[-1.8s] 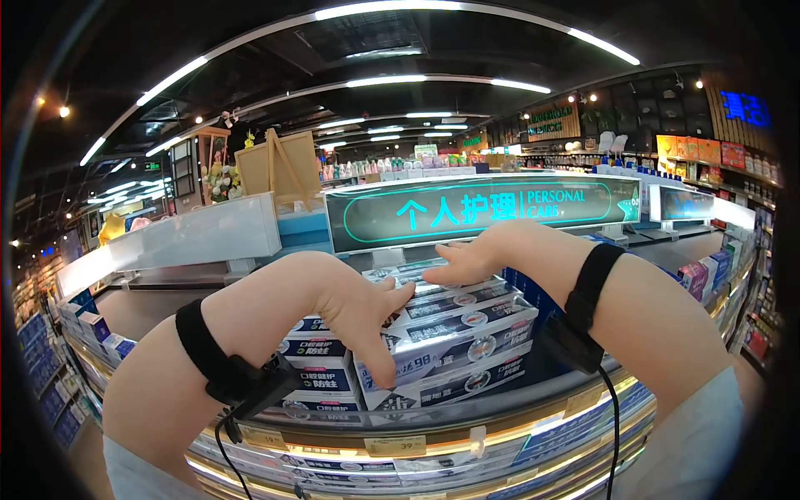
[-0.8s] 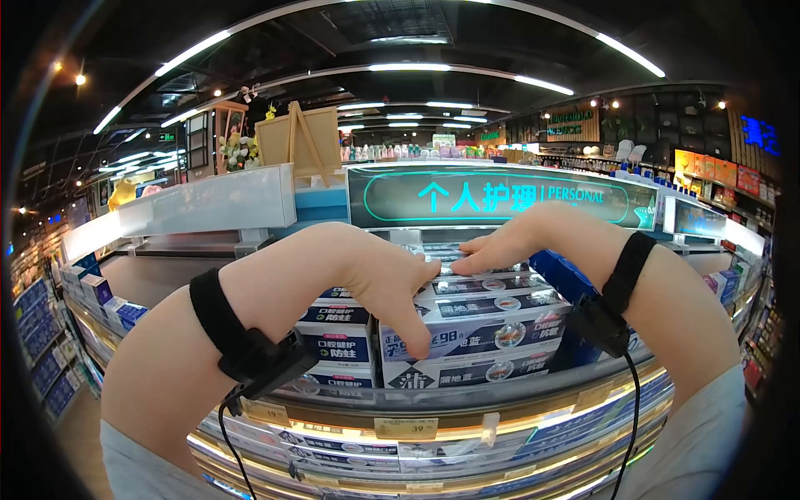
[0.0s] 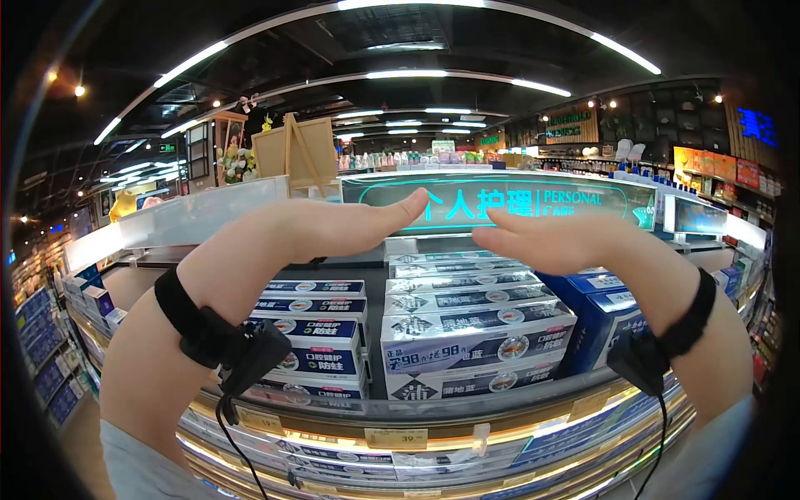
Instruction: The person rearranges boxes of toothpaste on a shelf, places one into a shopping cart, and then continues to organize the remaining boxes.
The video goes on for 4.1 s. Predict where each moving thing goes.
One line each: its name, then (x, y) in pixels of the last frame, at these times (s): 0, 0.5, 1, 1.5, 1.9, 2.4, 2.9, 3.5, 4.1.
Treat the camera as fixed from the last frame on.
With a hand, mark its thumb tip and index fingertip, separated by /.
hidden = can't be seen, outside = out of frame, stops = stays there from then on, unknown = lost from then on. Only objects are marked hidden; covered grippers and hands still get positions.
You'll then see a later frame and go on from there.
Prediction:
left hand: (437, 230)/(384, 224) (470, 230)/(415, 249) (460, 242)/(422, 257) (442, 252)/(405, 265) (442, 252)/(405, 265) (450, 302)/(403, 258) (453, 348)/(420, 265) (439, 366)/(422, 284) (436, 369)/(423, 272)
right hand: (466, 239)/(495, 216) (492, 227)/(496, 239) (480, 237)/(487, 248) (468, 238)/(487, 255) (478, 232)/(493, 250) (483, 263)/(504, 249) (465, 268)/(487, 248) (467, 275)/(471, 258) (463, 273)/(478, 256)

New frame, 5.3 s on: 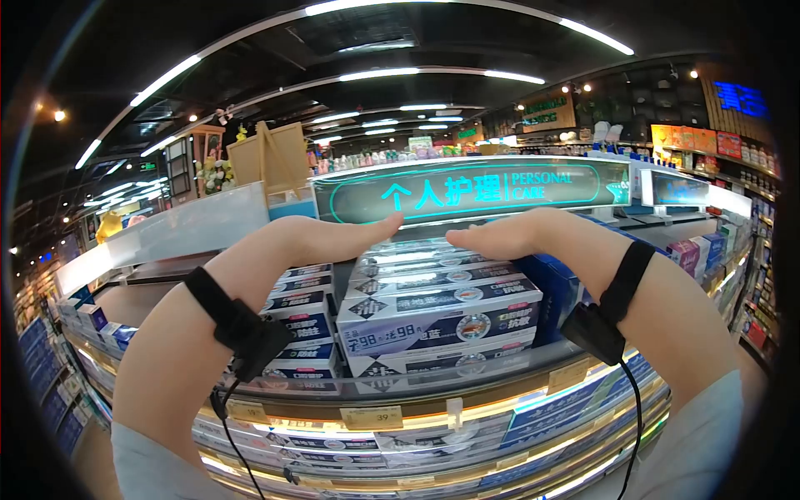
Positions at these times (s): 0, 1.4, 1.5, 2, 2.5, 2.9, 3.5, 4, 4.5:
left hand: (409, 218)/(373, 241) (274, 284)/(271, 268) (269, 295)/(274, 280) (160, 239)/(189, 244) (159, 237)/(207, 267) (171, 240)/(215, 277) (183, 249)/(214, 278) (181, 248)/(213, 278) (236, 425)/(232, 396)
right hand: (436, 232)/(449, 231) (494, 245)/(496, 225) (460, 256)/(470, 223) (247, 238)/(292, 246) (255, 232)/(308, 237) (252, 231)/(311, 235) (245, 233)/(295, 235) (252, 211)/(309, 222) (443, 424)/(423, 399)

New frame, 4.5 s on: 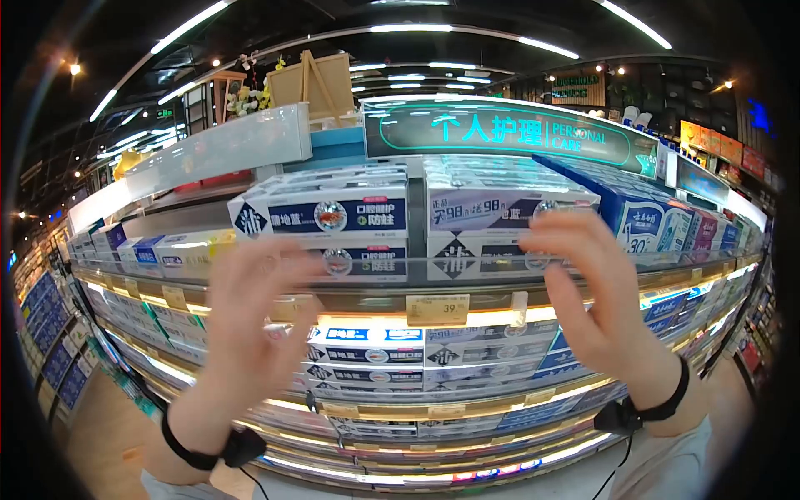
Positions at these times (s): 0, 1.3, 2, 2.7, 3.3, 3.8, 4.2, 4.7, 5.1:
yellow price tag marked 39: (438, 309) (438, 309) (429, 312) (447, 315) (458, 308) (458, 308) (458, 308) (458, 308) hidden
left hand: (300, 296)/(305, 256) (366, 311)/(373, 300) (365, 328)/(373, 308) (364, 333)/(373, 310) (375, 346)/(384, 306) (395, 348)/(402, 301) (357, 442)/(362, 426) outside outside
right hand: (543, 279)/(532, 244) (507, 316)/(504, 301) (449, 317)/(414, 297) (468, 311)/(430, 301) (618, 270)/(609, 236) (600, 273)/(588, 244) (585, 389)/(573, 377) (505, 458)/(496, 456) (477, 483)/(468, 473)

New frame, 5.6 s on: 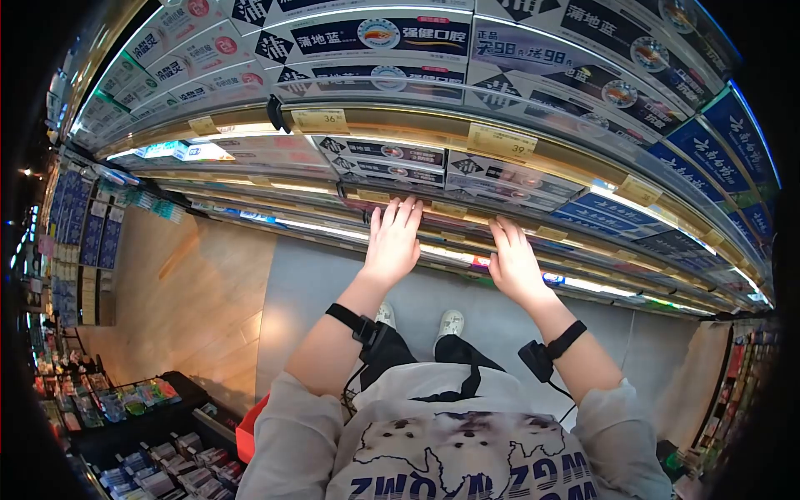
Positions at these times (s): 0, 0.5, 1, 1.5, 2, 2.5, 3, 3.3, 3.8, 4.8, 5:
left hand: (413, 242)/(418, 204) (411, 225)/(417, 197) (412, 231)/(417, 202) (411, 223)/(419, 198) (412, 234)/(417, 205) (411, 232)/(417, 205) (411, 235)/(417, 205) (408, 236)/(416, 203) (341, 224)/(348, 198) (335, 213)/(342, 188) (335, 212)/(342, 188)
right hand: (497, 256)/(493, 222) (490, 245)/(488, 217) (489, 252)/(488, 222) (487, 252)/(482, 225) (453, 233)/(433, 203) (467, 232)/(447, 206) (467, 243)/(448, 211) (471, 252)/(457, 223) (432, 241)/(419, 213) (409, 227)/(398, 197) (408, 227)/(398, 196)

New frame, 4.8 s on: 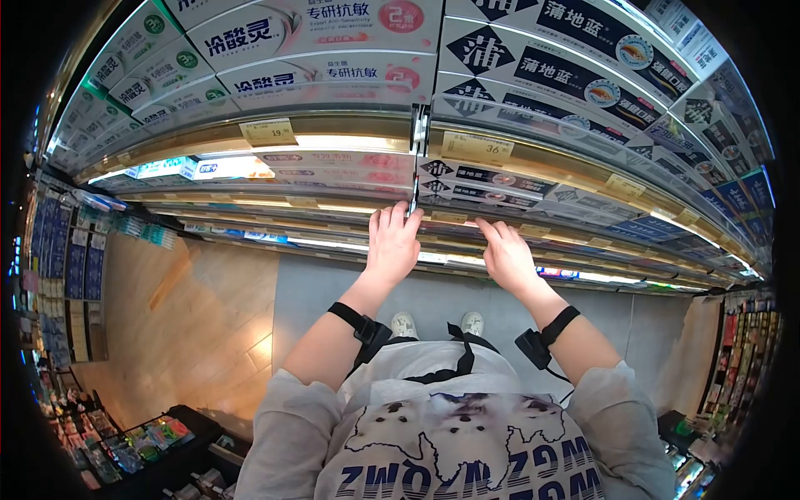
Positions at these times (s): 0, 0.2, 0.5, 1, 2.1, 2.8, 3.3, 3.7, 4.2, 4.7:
right hand: (492, 248)/(481, 220) (491, 248)/(482, 219) (483, 244)/(476, 220) (475, 231)/(469, 217) (466, 239)/(462, 220) (512, 283)/(513, 279) (570, 300)/(569, 290) (615, 281)/(620, 258) (618, 271)/(622, 248) (605, 267)/(602, 242)

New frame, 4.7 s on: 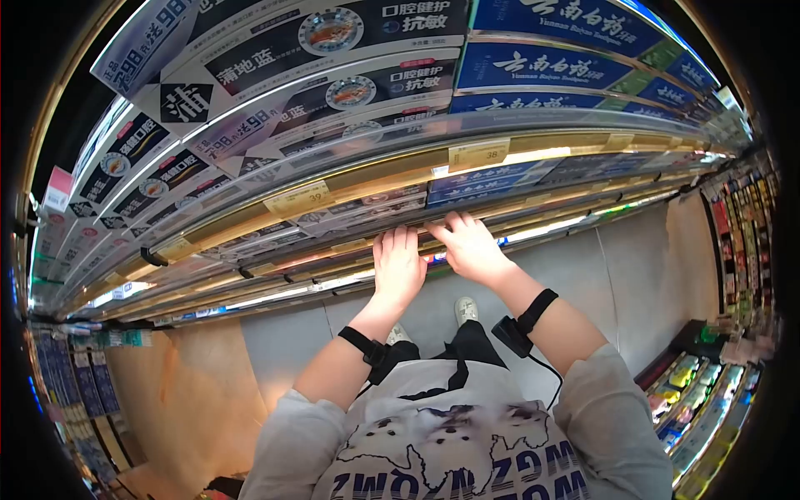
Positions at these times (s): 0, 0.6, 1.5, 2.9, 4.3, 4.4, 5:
left hand: (415, 256)/(414, 228) (416, 255)/(415, 230) (500, 243)/(503, 213) (516, 228)/(523, 200) (512, 228)/(513, 201) (514, 226)/(514, 201) (518, 233)/(520, 205)
right hand: (452, 248)/(432, 225) (456, 242)/(435, 225) (567, 221)/(565, 199) unknown

